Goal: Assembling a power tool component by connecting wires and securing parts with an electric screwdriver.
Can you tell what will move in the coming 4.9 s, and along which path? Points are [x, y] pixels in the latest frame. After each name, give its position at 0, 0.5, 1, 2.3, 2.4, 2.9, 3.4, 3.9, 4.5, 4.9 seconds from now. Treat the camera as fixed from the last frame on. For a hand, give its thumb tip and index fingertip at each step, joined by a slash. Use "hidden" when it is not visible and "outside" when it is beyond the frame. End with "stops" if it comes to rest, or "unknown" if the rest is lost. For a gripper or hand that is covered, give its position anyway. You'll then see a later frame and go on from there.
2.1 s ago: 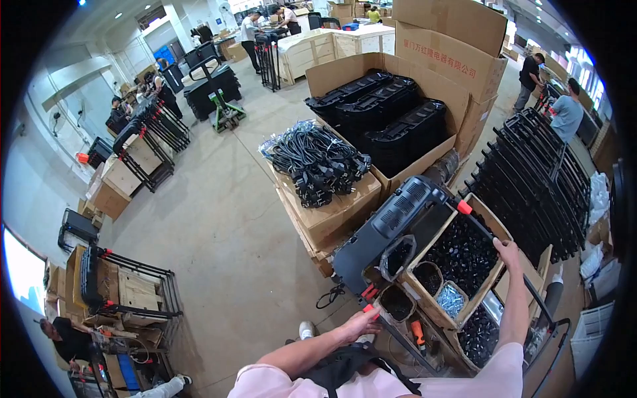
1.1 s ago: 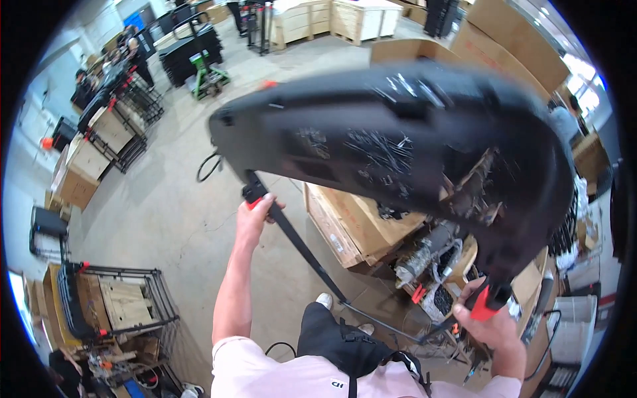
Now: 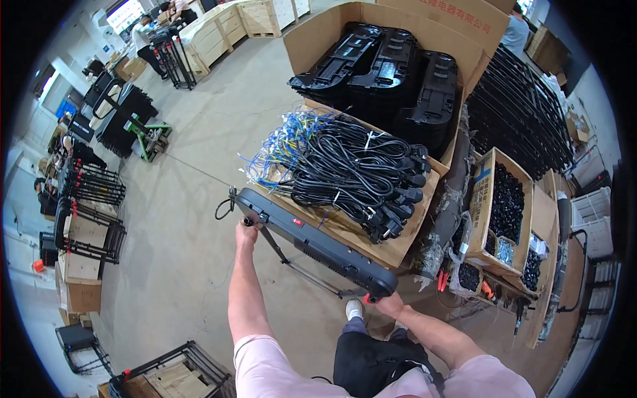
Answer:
black handle frame with plastic console: [314, 244] [335, 239] [335, 239] [335, 239] [335, 239] [335, 239] [335, 239] hidden hidden hidden
black tubular frame with red clips: [577, 269] [577, 269] [577, 269] [562, 284] [549, 286] [537, 269] [513, 255] [495, 255] [525, 262] [525, 262]
black pistol-grip power driver: [520, 312] [520, 312] [520, 312] [520, 312] [520, 312] [520, 312] [520, 312] [520, 312] [512, 305] [548, 342]
left hand: [258, 225]/[253, 219] [316, 308]/[313, 312] [372, 313]/[368, 310] [542, 274]/[539, 283] [522, 271]/[518, 277] [492, 254]/[488, 259] [433, 233]/[428, 239] [420, 228]/[412, 217] [523, 260]/[521, 256] [562, 313]/[560, 312]
right hand: [368, 298]/[368, 289] [405, 319]/[408, 315] [535, 302]/[534, 301] [549, 321]/[546, 320] [540, 340]/[533, 339] [534, 323]/[531, 322] [517, 310]/[512, 309] [500, 315]/[498, 316] [509, 308]/[509, 306] [540, 347]/[538, 349]

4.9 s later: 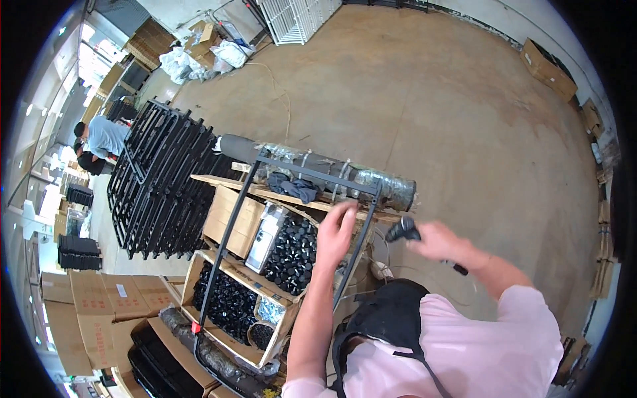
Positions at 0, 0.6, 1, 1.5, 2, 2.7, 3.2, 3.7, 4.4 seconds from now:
black pistol-grip power driver: [405, 232] [388, 185] [382, 184] [381, 189] [380, 188] [228, 134] [223, 139] [227, 141] [225, 148]
left hand: [351, 212]/[354, 205] [381, 165]/[385, 168] [377, 170]/[382, 172] [382, 170]/[387, 173] [387, 162]/[392, 167] [228, 122]/[236, 125] [224, 128]/[233, 131] [229, 131]/[238, 134] [223, 146]/[229, 151]
right hand: [412, 245]/[418, 236] [392, 196]/[399, 191] [389, 198]/[395, 187] [394, 205]/[401, 203] [398, 200]/[405, 195] [245, 144]/[252, 143] [242, 148]/[248, 147] [243, 151]/[252, 149] [246, 155]/[254, 154]

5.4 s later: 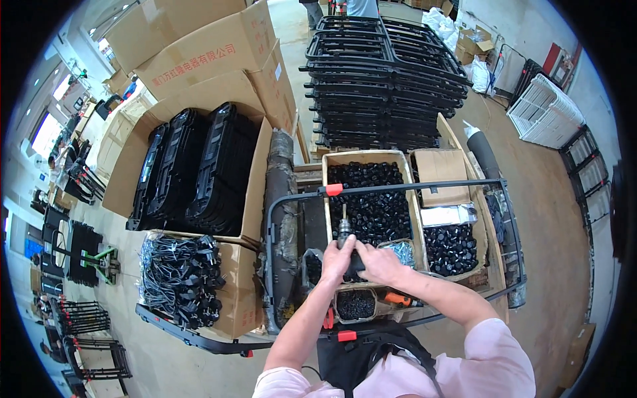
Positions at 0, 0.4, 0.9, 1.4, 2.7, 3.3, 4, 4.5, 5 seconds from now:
black pistol-grip power driver: [347, 244] [328, 238] [328, 235] [327, 233] [329, 224] [335, 235] [341, 231] [341, 226] [340, 222]
left hand: [352, 237]/[348, 247] [330, 230]/[324, 240] [331, 228]/[323, 239] [331, 226]/[321, 235] [335, 222]/[321, 227] [340, 231]/[326, 236] [346, 227]/[332, 231] [348, 224]/[331, 227] [347, 220]/[331, 223]
right hand: [363, 274]/[361, 243] [343, 261]/[341, 236] [343, 260]/[343, 234] [341, 256]/[341, 229] [345, 252]/[337, 230] [349, 261]/[349, 243] [353, 258]/[354, 230] [354, 255]/[354, 226] [353, 251]/[353, 222]

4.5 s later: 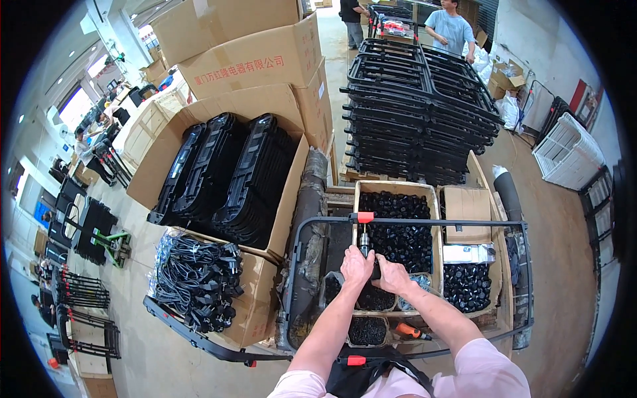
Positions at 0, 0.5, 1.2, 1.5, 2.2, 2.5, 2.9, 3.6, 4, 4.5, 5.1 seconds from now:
black pistol-grip power driver: [366, 253] [366, 249] [366, 252] [366, 255] [367, 314] [354, 376] [342, 380] [339, 375] stops
left hand: [373, 252]/[356, 252] [373, 248]/[356, 249] [373, 252]/[356, 251] [373, 254]/[356, 253] [374, 316]/[365, 316] [362, 380]/[353, 380] [347, 377]/[343, 379] [345, 373]/[338, 375] stops
right hand: [374, 283]/[379, 255] [374, 279]/[378, 251] [373, 283]/[374, 262] [373, 284]/[375, 266] [378, 350]/[380, 329] outside/[368, 384] outside/[354, 383] outside/[353, 381] [348, 396]/[354, 377] [347, 396]/[349, 384] [348, 395]/[352, 374]

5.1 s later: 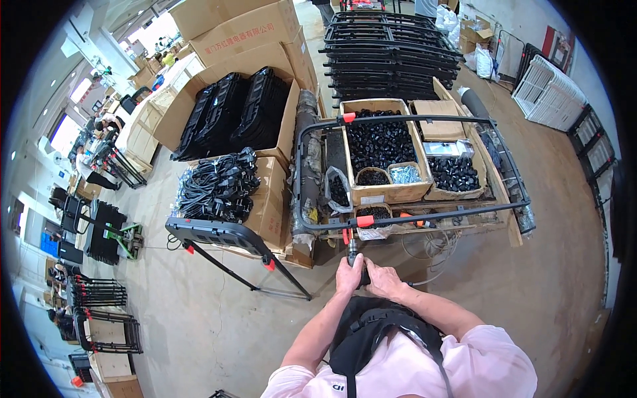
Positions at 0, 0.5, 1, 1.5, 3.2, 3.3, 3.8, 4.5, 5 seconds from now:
black pistol-grip power driver: [354, 260] [354, 255] [354, 253] [354, 257] [366, 260] [366, 259] [367, 258] [365, 269] [446, 250]
left hand: [360, 256]/[353, 263] [361, 252]/[353, 260] [361, 249]/[353, 257] [360, 254]/[353, 262] [372, 254]/[363, 262] [372, 253]/[363, 262] [373, 253]/[365, 261] [373, 266]/[366, 273] [435, 226]/[434, 223]
right hand: [368, 286]/[368, 259] [368, 284]/[368, 254] [368, 282]/[365, 261] [367, 286]/[366, 269] [379, 286]/[381, 260] [379, 285]/[380, 258] [380, 284]/[379, 268] [380, 295]/[378, 279] [448, 262]/[455, 249]

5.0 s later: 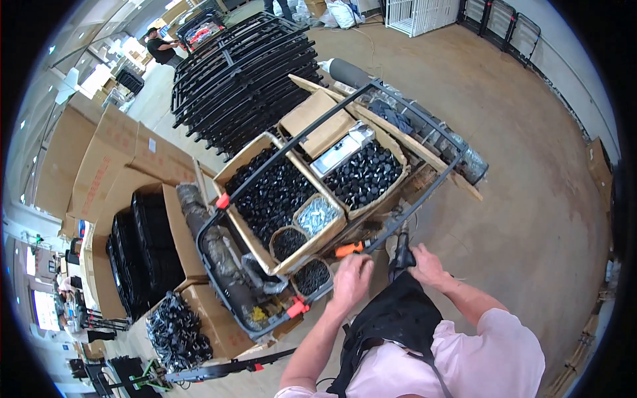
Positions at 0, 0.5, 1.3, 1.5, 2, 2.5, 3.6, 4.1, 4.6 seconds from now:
black pistol-grip power driver: [402, 255] [409, 216] [420, 194] stops
black plastic knob bolt: hidden [314, 195] [358, 89] [360, 87] stops
black plastic knob bolt: hidden hidden hidden hidden [453, 157] [470, 160] stops
left hand: [370, 264]/[368, 259] [342, 203]/[339, 203] [361, 91]/[358, 86] [363, 89]/[361, 83] [369, 90]/[369, 84] [361, 85]/[366, 82] [365, 86]/[364, 82] stops
right hand: [410, 270]/[410, 251] [419, 217]/[420, 201] [376, 168]/[377, 167] [386, 171]/[381, 166] [451, 163]/[449, 153] [471, 167]/[470, 156] [462, 163]/[470, 157] [469, 169]/[477, 165] [472, 161]/[475, 164]

